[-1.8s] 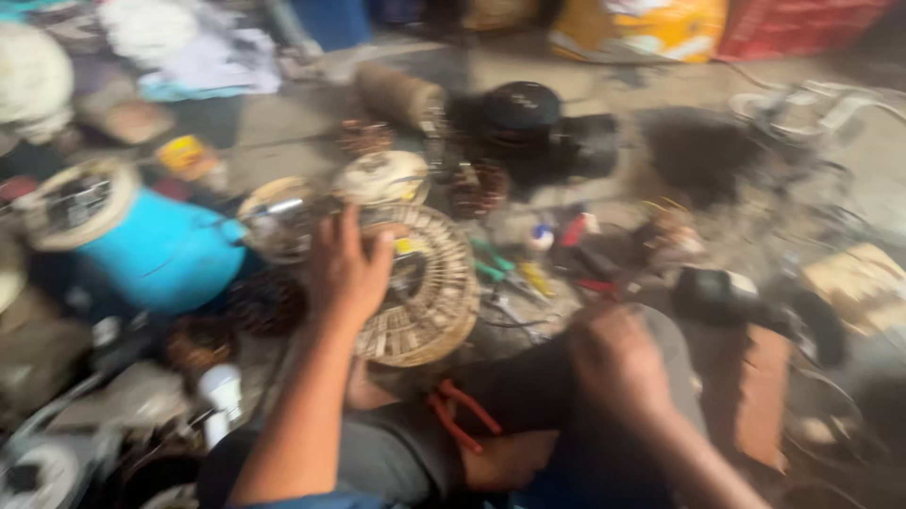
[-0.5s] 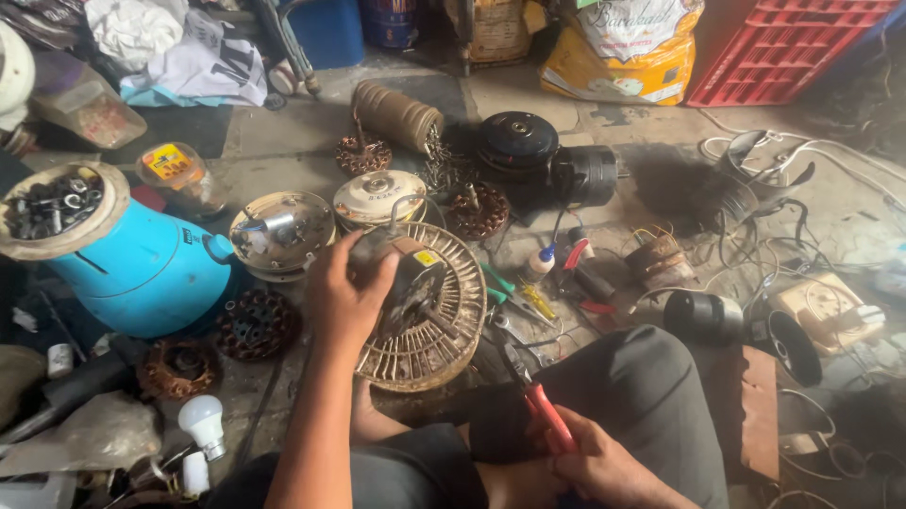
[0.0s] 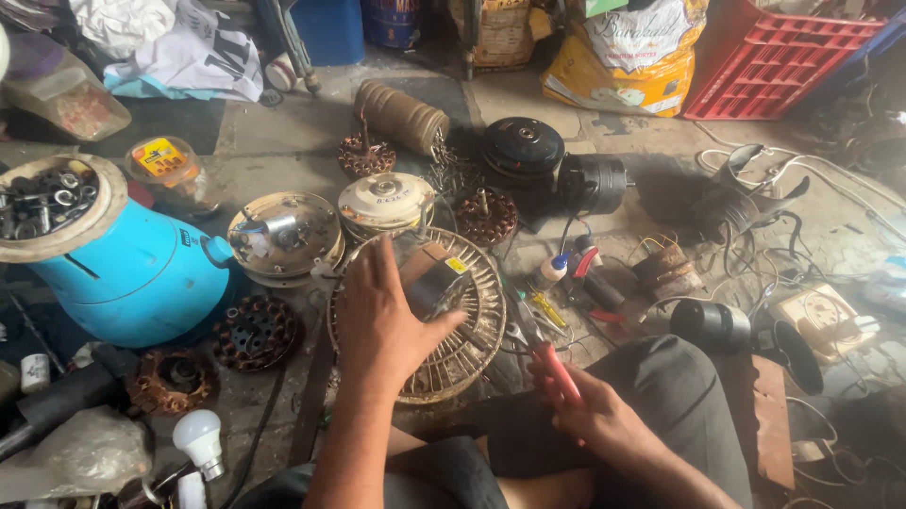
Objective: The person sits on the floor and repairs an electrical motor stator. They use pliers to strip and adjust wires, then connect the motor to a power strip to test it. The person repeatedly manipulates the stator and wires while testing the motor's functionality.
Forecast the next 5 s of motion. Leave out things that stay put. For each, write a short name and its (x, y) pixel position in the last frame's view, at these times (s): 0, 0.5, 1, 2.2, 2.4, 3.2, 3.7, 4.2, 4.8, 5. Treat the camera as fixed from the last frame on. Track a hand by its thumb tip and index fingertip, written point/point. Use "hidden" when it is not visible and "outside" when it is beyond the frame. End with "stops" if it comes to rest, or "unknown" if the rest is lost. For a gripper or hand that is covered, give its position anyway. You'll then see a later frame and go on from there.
black motor with rusty band and yellow labels: (425, 280) (437, 295) (423, 306) (415, 296) stops
red-handled pliers: (545, 353) (573, 372) (565, 353) (537, 295) (533, 297) (540, 298) (539, 307) (540, 308) (535, 296) (534, 306)
left hand: (455, 307)/(375, 236) (420, 288)/(488, 282) (433, 261)/(390, 255) (428, 261)/(391, 244) (430, 262)/(391, 243) (430, 263)/(392, 244) stops
right hand: (562, 423)/(541, 367) (576, 425)/(564, 377) (597, 399)/(563, 344) (577, 341)/(537, 317) (581, 323)/(531, 296) (576, 345)/(530, 321) (578, 344)/(536, 322) (588, 338)/(545, 334) (574, 334)/(545, 303) (568, 346)/(528, 306)

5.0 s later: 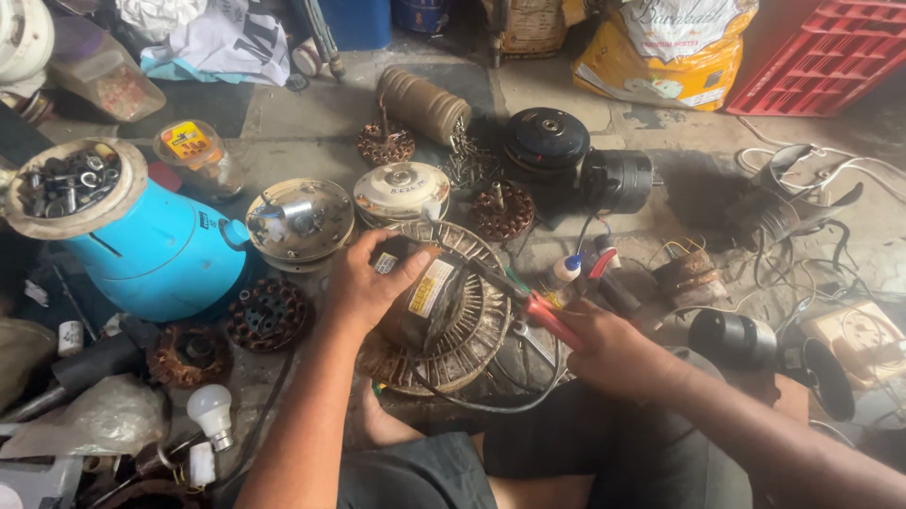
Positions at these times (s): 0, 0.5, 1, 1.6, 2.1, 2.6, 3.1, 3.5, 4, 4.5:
red-handled pliers: (538, 307) (537, 310) (536, 313) (536, 312) (534, 309) (496, 312) (495, 320) stops
left hand: (429, 259)/(402, 237) (428, 259)/(400, 235) (425, 261)/(399, 236) (425, 259)/(399, 238) (423, 258)/(400, 234) (417, 253)/(392, 230) (407, 251)/(381, 237) (412, 243)/(379, 243) (414, 255)/(381, 252) (411, 252)/(386, 241)
right hand: (571, 351)/(531, 306) (593, 353)/(542, 346) (574, 355)/(529, 309) (584, 351)/(537, 305) (571, 348)/(549, 322) (506, 324)/(508, 291) outside outside/(427, 508) (531, 333)/(541, 304) (474, 259)/(478, 251)

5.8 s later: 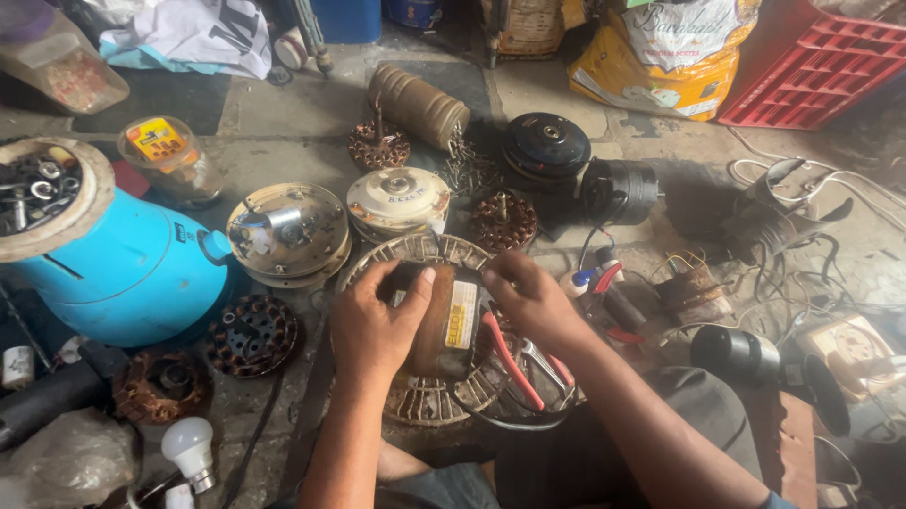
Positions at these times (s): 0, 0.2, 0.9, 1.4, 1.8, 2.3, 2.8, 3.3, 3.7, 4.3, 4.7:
right hand: (493, 274)/(493, 272) (495, 274)/(496, 282) (492, 273)/(495, 277) (493, 270)/(493, 281) (490, 276)/(496, 275) (491, 275)/(496, 283) (491, 275)/(498, 279) (498, 278)/(499, 287) (495, 276)/(499, 284) (500, 276)/(501, 296) (495, 278)/(496, 284)

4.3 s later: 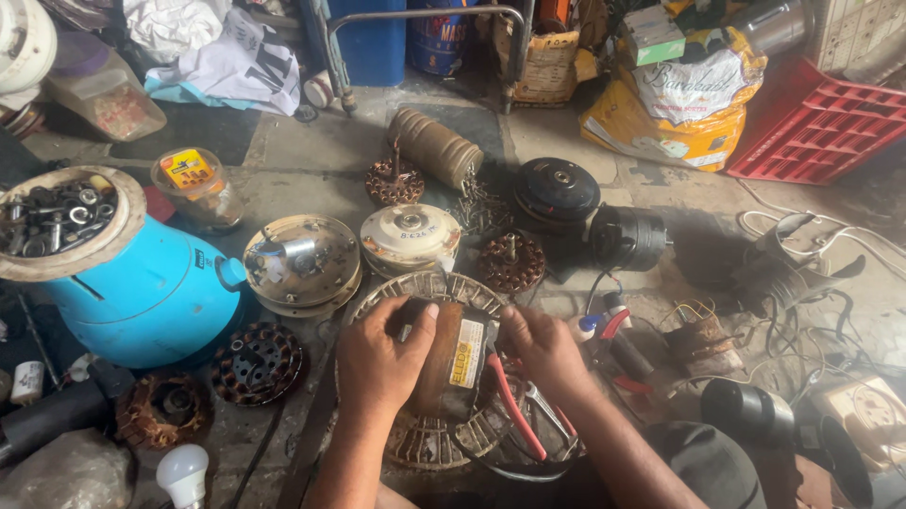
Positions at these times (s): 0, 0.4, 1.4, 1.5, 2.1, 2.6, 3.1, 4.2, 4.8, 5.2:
long thin metal bolt: hidden hidden hidden hidden hidden hidden hidden (359, 395) (352, 437) outside
left hand: (432, 310)/(416, 303) (432, 311)/(418, 305) (434, 309)/(419, 301) (432, 310)/(419, 303) (431, 312)/(417, 303) (432, 312)/(418, 302) (397, 297)/(397, 296) (269, 406)/(294, 413) (269, 444)/(292, 453) outside
right hand: (507, 316)/(508, 336) (503, 319)/(504, 325) (505, 319)/(509, 329) (502, 321)/(509, 322) (507, 327)/(509, 324) (510, 329)/(512, 325) (491, 324)/(490, 314) (450, 383)/(447, 366) (442, 440)/(435, 416) outside

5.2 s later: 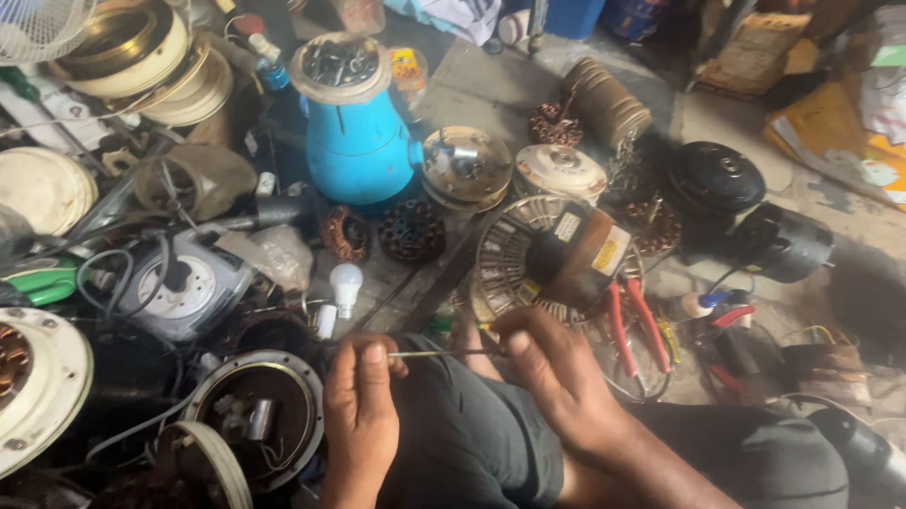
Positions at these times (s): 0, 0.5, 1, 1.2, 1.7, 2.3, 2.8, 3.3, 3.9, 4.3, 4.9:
red-handled pliers: (630, 311) (630, 311) (629, 303) (637, 302) (652, 336) (635, 459) (632, 436) (659, 346) (658, 352) (656, 332) (664, 348)
left hand: (380, 345)/(397, 355) (376, 344)/(389, 357) (362, 322)/(341, 324) (454, 309)/(426, 284) (597, 311)/(536, 251) (586, 324)/(525, 252) (588, 308)/(537, 254) (589, 308)/(527, 243) stops
right hand: (515, 342)/(507, 341) (494, 350)/(471, 341) (627, 342)/(636, 323) (606, 344)/(617, 317) (642, 364)/(644, 350) outside/(634, 475) (650, 488)/(626, 434) (697, 399)/(662, 355) (691, 409)/(662, 380) (665, 360)/(669, 330) (697, 403)/(665, 390)

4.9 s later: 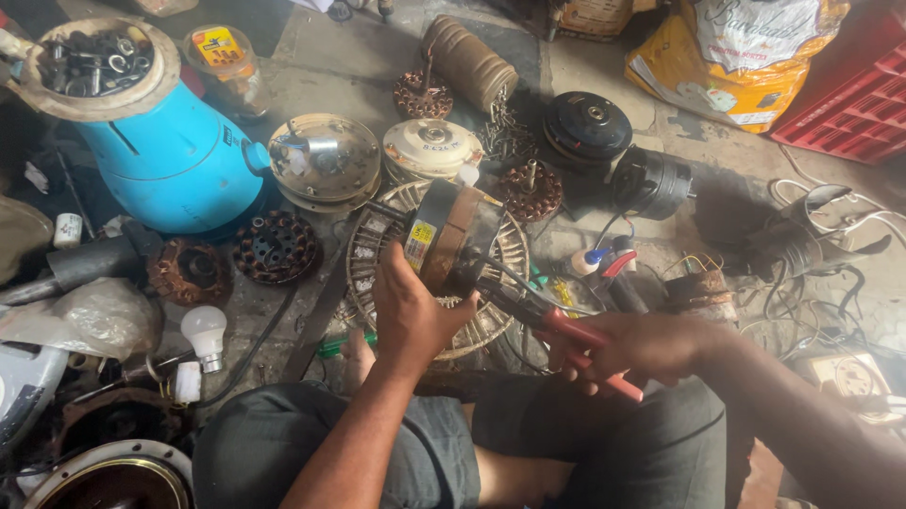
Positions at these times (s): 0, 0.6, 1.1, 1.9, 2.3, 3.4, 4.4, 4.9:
red-handled pliers: (552, 325) (550, 328) (548, 310) (560, 332) (549, 390) (551, 339) (539, 325) (510, 460)
right hand: (589, 377)/(560, 366) (581, 371)/(558, 349) (575, 351)/(569, 322) (583, 364)/(565, 335) (563, 448)/(538, 401) (574, 393)/(544, 354) (568, 362)/(549, 330) (506, 421)/(512, 387)

